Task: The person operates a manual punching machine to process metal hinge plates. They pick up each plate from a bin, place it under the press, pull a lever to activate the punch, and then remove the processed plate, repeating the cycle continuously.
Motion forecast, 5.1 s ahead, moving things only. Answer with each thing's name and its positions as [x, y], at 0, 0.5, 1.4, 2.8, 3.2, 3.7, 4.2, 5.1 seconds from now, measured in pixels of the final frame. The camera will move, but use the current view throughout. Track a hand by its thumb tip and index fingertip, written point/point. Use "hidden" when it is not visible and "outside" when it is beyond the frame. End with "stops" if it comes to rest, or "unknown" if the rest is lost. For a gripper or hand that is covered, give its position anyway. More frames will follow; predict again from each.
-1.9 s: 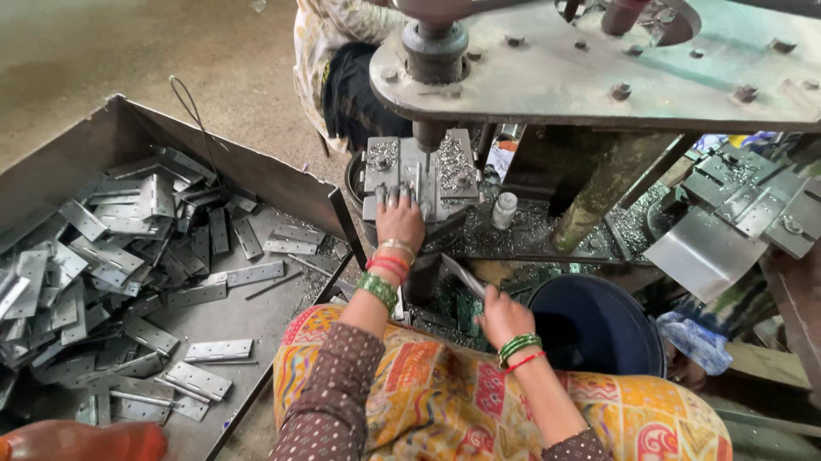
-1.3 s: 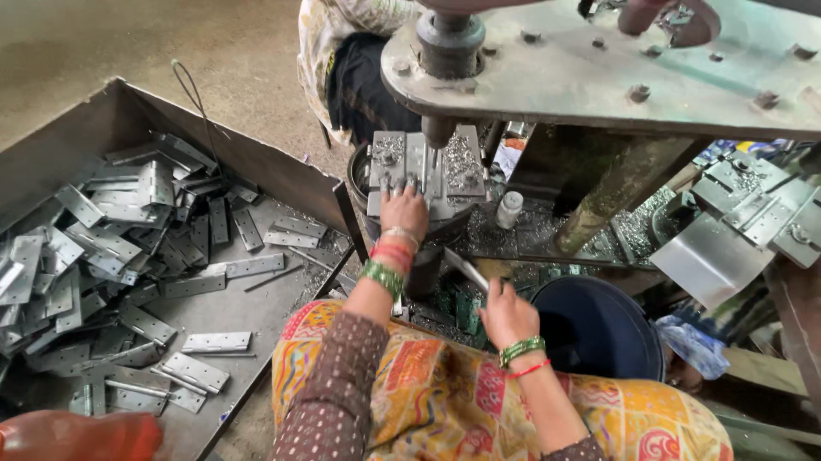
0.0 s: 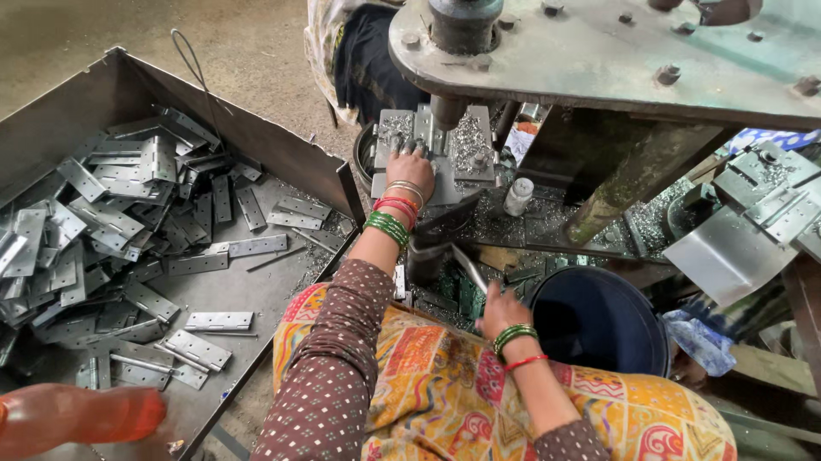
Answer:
metal press lever: [470, 269] [467, 256] [489, 247] [474, 249] [477, 250] [476, 252] [473, 257] [471, 267]
steel hinge plate: [219, 323] [219, 323] [235, 299] [260, 245] [397, 163] [449, 174] [438, 164] [432, 144]
left hand: [423, 169]/[420, 173] [420, 171]/[417, 174] [232, 312]/[242, 282] [249, 263]/[248, 248] [404, 184]/[412, 165] [445, 203]/[430, 194] [433, 186]/[425, 185] [432, 184]/[425, 186]
right hand: [477, 314]/[496, 274] [479, 307]/[495, 272] [499, 268]/[509, 252] [504, 259]/[509, 238] [495, 270]/[506, 271] [482, 275]/[504, 277] [485, 288]/[504, 286] [483, 311]/[497, 294]

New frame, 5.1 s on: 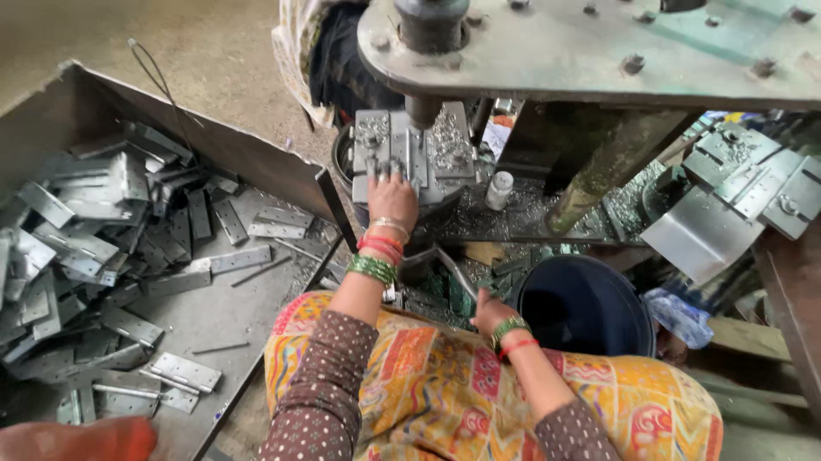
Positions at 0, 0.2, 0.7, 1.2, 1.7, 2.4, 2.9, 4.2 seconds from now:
metal press lever: [457, 273] [460, 258] [459, 264] [454, 276] [456, 273] [464, 255] [465, 255] [454, 277]
steel hinge plate: [407, 156] [411, 158] [411, 147] [406, 142] [410, 130] [459, 206] [404, 174] [411, 175]
left hand: [412, 193]/[406, 195] [413, 187]/[408, 191] [406, 185]/[406, 188] [401, 175]/[399, 177] [400, 166]/[400, 170] [431, 214]/[427, 208] [392, 196]/[381, 177] [410, 211]/[401, 202]
right hand: [472, 316]/[485, 298] [477, 297]/[492, 284] [471, 303]/[489, 286] [462, 318]/[481, 290] [464, 328]/[481, 282] [480, 279]/[488, 262] [477, 277]/[487, 261] [462, 329]/[479, 291]

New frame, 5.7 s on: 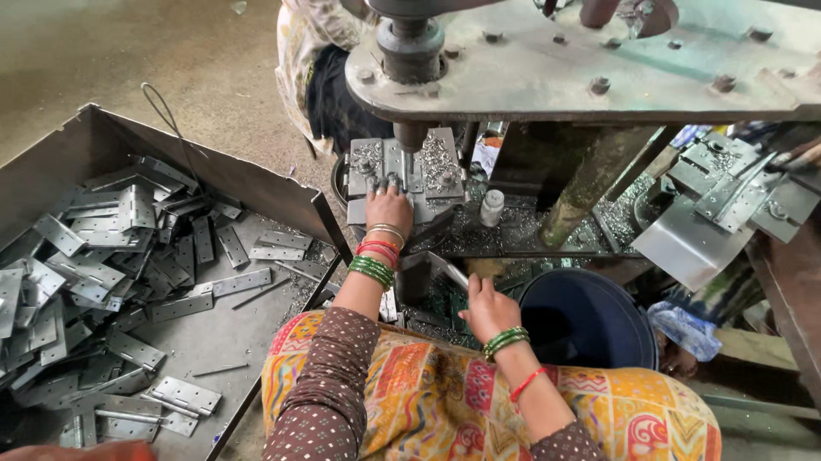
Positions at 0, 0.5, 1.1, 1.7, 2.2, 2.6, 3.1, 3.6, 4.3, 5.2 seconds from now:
metal press lever: [450, 271] [454, 266] [468, 261] [475, 253] [473, 256] [474, 252] [474, 256] [468, 262] [467, 268] [464, 284]
steel hinge plate: [402, 166] [404, 156] [409, 143] stops
steel hinge plate: [185, 396] [185, 396] [185, 396] [225, 331] [238, 325] [238, 320] [247, 324] [281, 242] [410, 200] [412, 186]
steel hinge plate: [177, 421] [177, 421] [177, 421] [226, 369] [260, 333] [259, 325] hidden hidden [234, 350] [234, 350]
left hand: [404, 204]/[402, 207] [400, 195]/[401, 198] [358, 216]/[354, 203] [251, 331]/[241, 323] [259, 342]/[259, 333] [261, 342]/[262, 335] [253, 341]/[244, 334] [277, 261]/[262, 244] [405, 231]/[392, 201] [420, 214]/[412, 207]
right hand: [462, 323]/[477, 285] [467, 311]/[481, 280] [478, 290]/[493, 281] [484, 269]/[495, 260] [484, 273]/[495, 261] [484, 269]/[496, 259] [482, 273]/[493, 259] [476, 277]/[485, 261] [474, 283]/[484, 270] [488, 311]/[492, 291]

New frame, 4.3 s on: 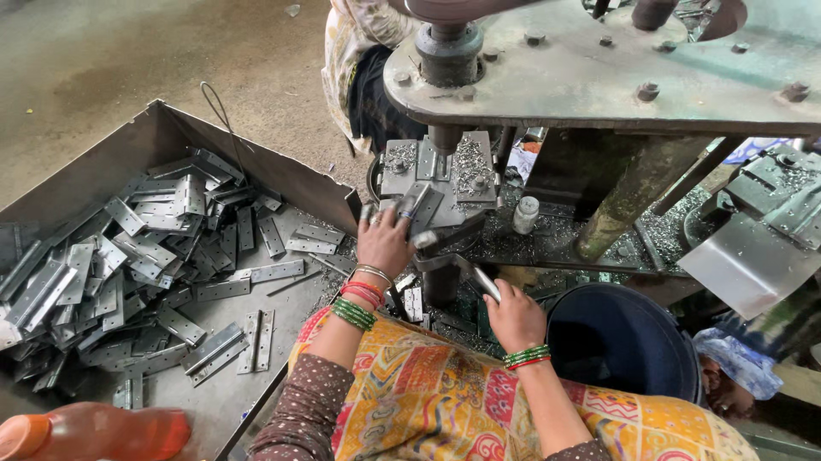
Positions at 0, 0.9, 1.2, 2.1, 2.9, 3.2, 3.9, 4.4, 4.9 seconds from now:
steel hinge plate: [418, 207] [423, 194] [418, 187] [416, 174] [422, 162] [422, 151] [422, 154] [452, 232] [427, 202]
left hand: [419, 237]/[408, 206] [436, 220]/[429, 213] [431, 217]/[428, 215] [427, 212]/[427, 212] [430, 193]/[426, 200] [427, 187]/[425, 188] [427, 183]/[420, 191] [447, 250]/[446, 242] [427, 221]/[417, 185]
right hand: [486, 294]/[498, 281] [502, 323]/[508, 303] [493, 317]/[509, 300] [479, 347]/[499, 306] [486, 323]/[504, 299] [476, 350]/[498, 307] [481, 333]/[501, 305] [490, 300]/[501, 282] [489, 297]/[501, 287]

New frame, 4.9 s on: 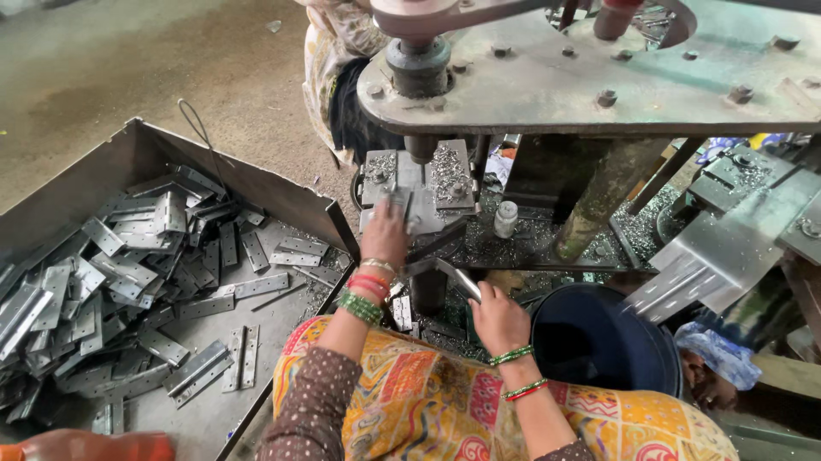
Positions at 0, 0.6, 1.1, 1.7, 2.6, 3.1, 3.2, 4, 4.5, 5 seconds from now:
metal press lever: [460, 278] [455, 288] [456, 281] [453, 282] [453, 294] [456, 295] [451, 294] [464, 273] [458, 281] [458, 282]
steel hinge plate: [402, 210] [401, 201] [404, 196] [400, 182] [397, 171] stops
steel hinge plate: [199, 371] [199, 371] [199, 371] [199, 371] [199, 371] [199, 371] [199, 371] [211, 354] [279, 247] [387, 221]
left hand: [407, 229]/[395, 194] [413, 228]/[402, 219] [413, 219]/[405, 219] [405, 216]/[405, 216] [405, 209]/[405, 211] [402, 197]/[401, 199] [398, 210]/[400, 209] [214, 354]/[211, 340] [263, 256]/[260, 230] [414, 239]/[388, 226]
right hand: [470, 299]/[480, 288] [475, 325]/[484, 308] [471, 319]/[487, 304] [466, 328]/[481, 304] [460, 346]/[480, 311] [463, 352]/[479, 305] [464, 344]/[480, 310] [475, 293]/[483, 277] [467, 300]/[476, 282] [467, 300]/[475, 285]

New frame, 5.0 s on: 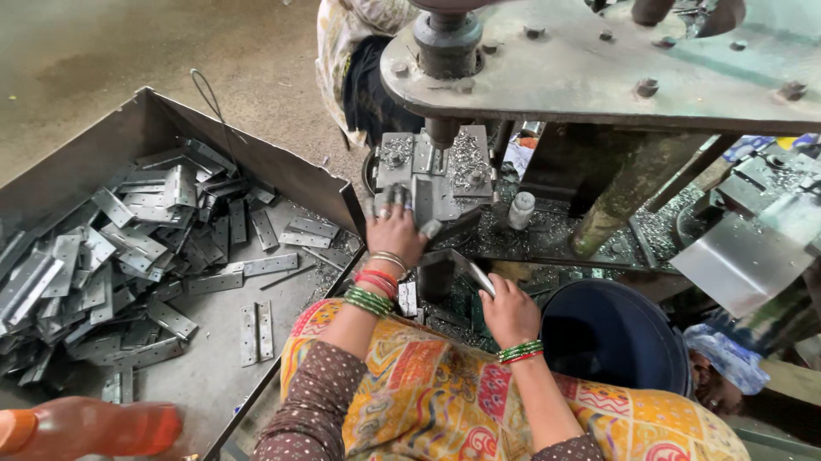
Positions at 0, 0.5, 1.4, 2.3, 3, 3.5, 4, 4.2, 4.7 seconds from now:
metal press lever: [475, 271] [469, 281] [468, 285] [468, 289] [471, 283] [473, 274] [476, 269] [478, 273] [470, 280]
steel hinge plate: [410, 205] [419, 181] [412, 175] [421, 159] [419, 139] [435, 217] [434, 188] [403, 198] [423, 196]
left hand: [431, 226]/[405, 210] [430, 208]/[421, 200] [421, 201]/[419, 199] [427, 200]/[427, 202] [422, 179]/[423, 180] [432, 246]/[431, 235] [434, 204]/[433, 194] [409, 215]/[395, 191] [433, 220]/[424, 210]
right hand: [482, 291]/[492, 276] [490, 313]/[498, 297] [478, 332]/[497, 297] [477, 349]/[499, 309] [478, 350]/[497, 299] [485, 297]/[496, 281] [487, 296]/[499, 280] [487, 295]/[498, 281] [486, 316]/[497, 294]

